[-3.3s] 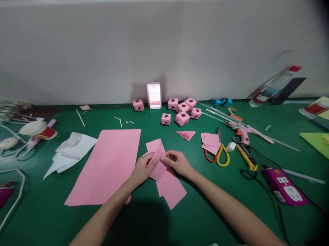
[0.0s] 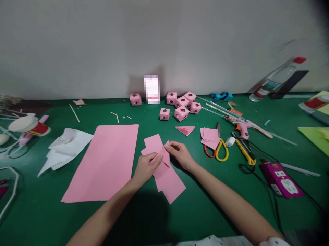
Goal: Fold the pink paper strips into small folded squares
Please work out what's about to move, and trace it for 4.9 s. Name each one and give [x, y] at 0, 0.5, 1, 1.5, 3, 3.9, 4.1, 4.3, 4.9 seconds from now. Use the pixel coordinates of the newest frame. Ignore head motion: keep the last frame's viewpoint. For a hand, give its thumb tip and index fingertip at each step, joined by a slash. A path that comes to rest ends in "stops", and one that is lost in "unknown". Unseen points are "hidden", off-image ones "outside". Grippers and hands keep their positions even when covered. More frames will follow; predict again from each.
left hand: [162, 157]/[154, 166] [162, 157]/[155, 167] [163, 158]/[156, 167] [163, 159]/[156, 168] [162, 157]/[153, 167] [157, 153]/[152, 163] [158, 153]/[152, 163] [157, 152]/[151, 162] [154, 149]/[149, 160]
right hand: [167, 146]/[165, 149] [168, 145]/[166, 147] [169, 144]/[168, 146] [173, 140]/[167, 146] [165, 146]/[159, 148] [164, 147]/[164, 151] [164, 147]/[165, 151] [162, 148]/[165, 153] [161, 150]/[164, 157]

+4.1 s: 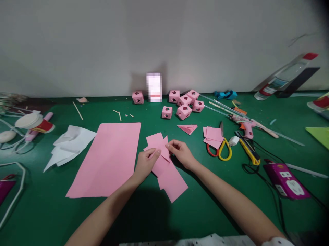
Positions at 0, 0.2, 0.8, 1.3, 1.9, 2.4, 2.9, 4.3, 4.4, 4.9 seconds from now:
pink paper strip: [161, 157] [161, 157] [159, 159] [157, 162] [159, 168] [157, 159] [156, 159] [158, 159] [159, 161] [159, 161]
left hand: [160, 151]/[154, 161] [159, 150]/[153, 160] [157, 147]/[151, 157] [159, 147]/[157, 151] [162, 149]/[160, 153] [152, 142]/[152, 145] [157, 146]/[158, 146] [158, 148]/[158, 153] [160, 150]/[159, 155] [160, 150]/[157, 155]
right hand: [166, 145]/[167, 150] [165, 146]/[167, 151] [163, 149]/[167, 156] [162, 154]/[167, 159] [160, 153]/[166, 160] [162, 152]/[166, 157] [162, 152]/[165, 157] [166, 148]/[172, 156] [166, 148]/[170, 157] [163, 152]/[170, 158]

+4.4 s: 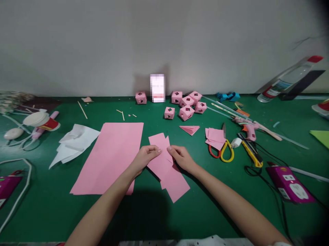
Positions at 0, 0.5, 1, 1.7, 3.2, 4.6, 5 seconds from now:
pink paper strip: [161, 161] [161, 161] [162, 161] [163, 166] [161, 159] [161, 150] [162, 153]
left hand: [162, 150]/[161, 155] [162, 150]/[159, 155] [163, 151]/[160, 156] [166, 155]/[160, 160] [161, 147]/[159, 152] [157, 145]/[154, 136] [158, 145]/[159, 143]
right hand: [168, 148]/[172, 158] [166, 152]/[172, 158] [167, 150]/[175, 157] [170, 146]/[177, 154] [167, 148]/[172, 155] [170, 146]/[171, 147] [165, 154]/[163, 143]

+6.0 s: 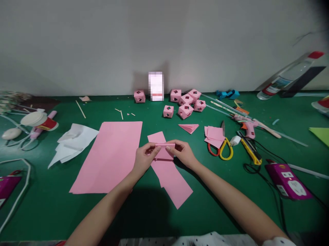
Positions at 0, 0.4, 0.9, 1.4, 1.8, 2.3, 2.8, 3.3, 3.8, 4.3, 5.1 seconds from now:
right hand: [167, 148]/[164, 145] [169, 144]/[166, 146] [170, 143]/[167, 147] [170, 143]/[167, 146] [170, 143]/[168, 144] [170, 144]/[167, 142] [171, 142]/[169, 145] [170, 143]/[170, 145] [168, 146]/[168, 146] [167, 147]/[166, 148] [166, 148]/[166, 150]

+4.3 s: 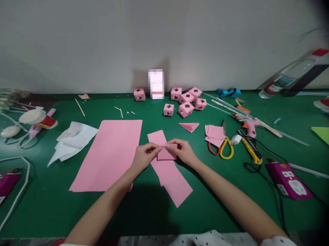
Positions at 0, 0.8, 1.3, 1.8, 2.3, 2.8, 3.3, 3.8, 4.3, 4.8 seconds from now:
left hand: [161, 149]/[160, 151] [162, 151]/[162, 152] [163, 151]/[164, 153] [164, 152]/[164, 153] [164, 154]/[165, 154] [165, 156]/[165, 153] [165, 156]/[166, 154] [167, 161]/[168, 152] stops

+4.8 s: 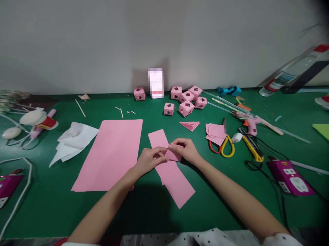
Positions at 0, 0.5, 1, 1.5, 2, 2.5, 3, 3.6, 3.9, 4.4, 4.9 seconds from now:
pink paper strip: [173, 154] [174, 153] [172, 151] [167, 154] [166, 157] [164, 156] [163, 155] [162, 157] [162, 157] [161, 159] [161, 154]
left hand: [168, 159]/[169, 151] [168, 158]/[169, 151] [167, 157]/[166, 152] [163, 149]/[161, 154] [164, 150]/[162, 153] [162, 148]/[161, 150] [161, 148]/[161, 151] [161, 149]/[160, 152] [162, 149]/[162, 152] [162, 151]/[162, 155] [160, 146]/[160, 148]

